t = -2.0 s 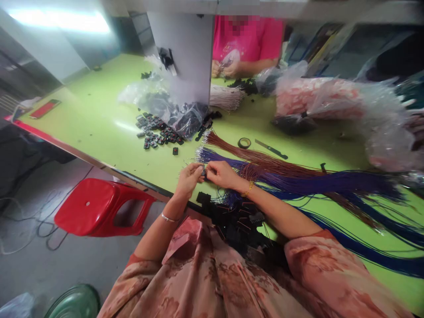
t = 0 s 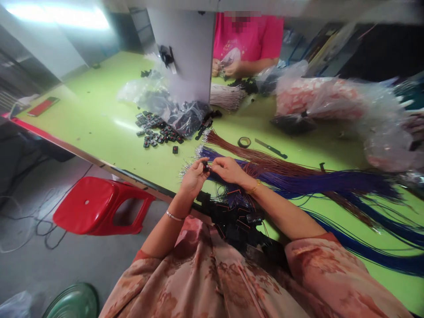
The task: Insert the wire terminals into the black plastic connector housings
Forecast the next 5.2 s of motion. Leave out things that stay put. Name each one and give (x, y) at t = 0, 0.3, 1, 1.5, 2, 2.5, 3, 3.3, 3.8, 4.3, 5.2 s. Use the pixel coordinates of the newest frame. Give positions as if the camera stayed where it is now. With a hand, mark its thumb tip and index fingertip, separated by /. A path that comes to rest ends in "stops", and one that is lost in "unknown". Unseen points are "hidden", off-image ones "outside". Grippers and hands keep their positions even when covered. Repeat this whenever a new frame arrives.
black plastic connector housing: (175, 149) (175, 149) (175, 149) (175, 149) (175, 149) (175, 149) (175, 149) (175, 149) (175, 149) (181, 154) (193, 163)
left hand: (205, 162)/(206, 159) (207, 163)/(207, 160) (210, 164)/(208, 161) (211, 165)/(211, 162) (207, 162)/(206, 161) (206, 163)/(207, 161) (209, 164)/(209, 164) (223, 175)/(225, 171) (261, 220)/(259, 207) unknown
right hand: (212, 167)/(217, 173) (212, 167)/(217, 173) (213, 147)/(212, 150) (209, 143)/(208, 145) (214, 165)/(215, 166) (216, 167)/(216, 167) (215, 169)/(215, 171) (217, 162)/(218, 167) (208, 170)/(209, 171) (210, 165)/(210, 168) (203, 167)/(204, 168)

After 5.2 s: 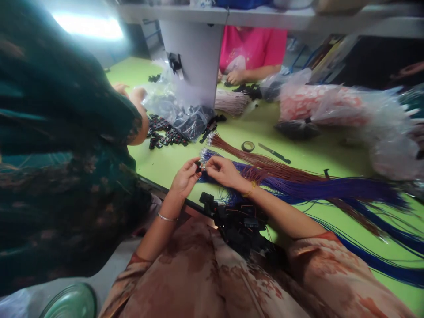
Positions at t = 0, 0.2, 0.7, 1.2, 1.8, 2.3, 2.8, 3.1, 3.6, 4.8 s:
black plastic connector housing: (198, 165) (200, 167) (203, 170) (199, 171) (206, 168) (206, 167) (207, 169) stops
left hand: (198, 165)/(198, 159) (200, 167)/(201, 161) (205, 169)/(201, 165) (204, 172)/(200, 167) (208, 168)/(206, 164) (206, 166)/(204, 162) (206, 167)/(206, 162) (209, 168)/(207, 164) stops
right hand: (208, 169)/(209, 171) (209, 171)/(211, 173) (208, 173)/(210, 176) (219, 160)/(219, 160) (221, 153)/(221, 156) (213, 163)/(216, 165) (213, 171)/(215, 172) (213, 173)/(213, 173) (216, 164)/(216, 166) (220, 150)/(220, 147)

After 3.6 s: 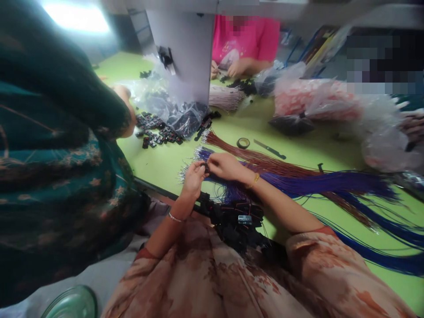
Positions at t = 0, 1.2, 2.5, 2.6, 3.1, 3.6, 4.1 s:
left hand: (206, 165)/(203, 163) (205, 166)/(203, 164) (202, 167)/(201, 161) (203, 166)/(201, 161) (206, 167)/(203, 163) (253, 213)/(265, 209) (205, 172)/(209, 167)
right hand: (210, 162)/(210, 164) (215, 147)/(214, 145) (209, 164)/(213, 167) (209, 164)/(212, 167) (209, 167)/(211, 170) (210, 166)/(210, 168) (205, 179)/(207, 179)

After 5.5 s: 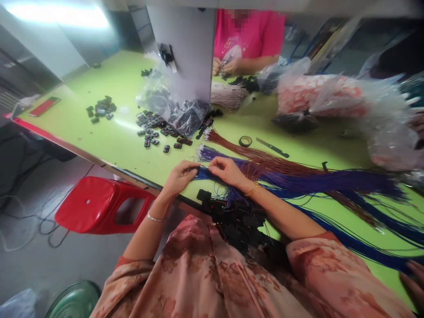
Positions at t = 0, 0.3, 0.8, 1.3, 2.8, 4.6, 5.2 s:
left hand: (198, 171)/(200, 165) (199, 167)/(196, 159) (203, 169)/(203, 162) (208, 173)/(205, 165) (209, 176)/(206, 170) (204, 175)/(204, 168) (206, 169)/(205, 164)
right hand: (209, 169)/(211, 171) (210, 168)/(213, 173) (210, 171)/(216, 177) (211, 173)/(214, 178) (212, 156)/(212, 157) (209, 152)/(210, 153) (215, 172)/(216, 173)

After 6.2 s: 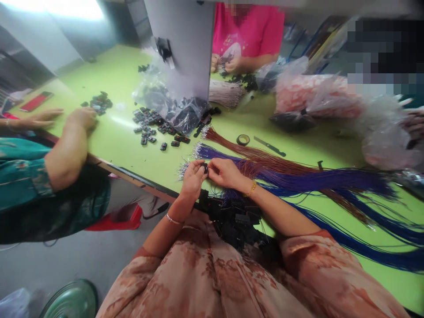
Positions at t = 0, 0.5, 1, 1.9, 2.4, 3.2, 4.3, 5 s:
black plastic connector housing: (164, 146) (164, 146) (164, 146) (164, 146) (164, 146) (164, 146) hidden (195, 167)
left hand: (206, 167)/(203, 163) (205, 164)/(202, 160) (206, 164)/(204, 160) (205, 165)/(205, 160) (206, 167)/(206, 161) (264, 221)/(265, 205) (166, 156)/(168, 157) (196, 166)/(196, 162)
right hand: (209, 173)/(210, 174) (220, 141)/(221, 142) (212, 137)/(211, 139) (214, 165)/(213, 166) (212, 169)/(211, 170) (217, 158)/(217, 161) (210, 163)/(209, 165) (207, 171)/(209, 173)

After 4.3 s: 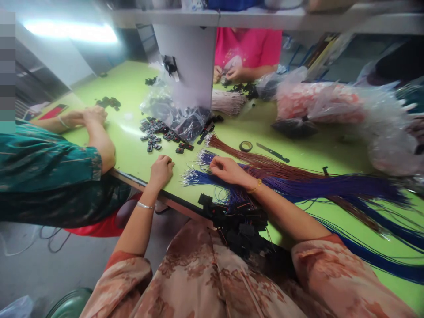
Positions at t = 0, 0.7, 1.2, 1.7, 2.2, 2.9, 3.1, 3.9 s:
left hand: (172, 162)/(174, 163) (200, 172)/(200, 168) (201, 172)/(202, 169) (207, 174)/(203, 174) (207, 175)/(203, 174) (205, 170)/(203, 167) (204, 169)/(203, 166) (209, 170)/(205, 167)
right hand: (214, 170)/(214, 171) (212, 177)/(213, 179) (213, 178)/(215, 179) (211, 180)/(211, 182) (219, 162)/(219, 162) (207, 160)/(207, 162) (212, 169)/(213, 172) (213, 173)/(217, 177)

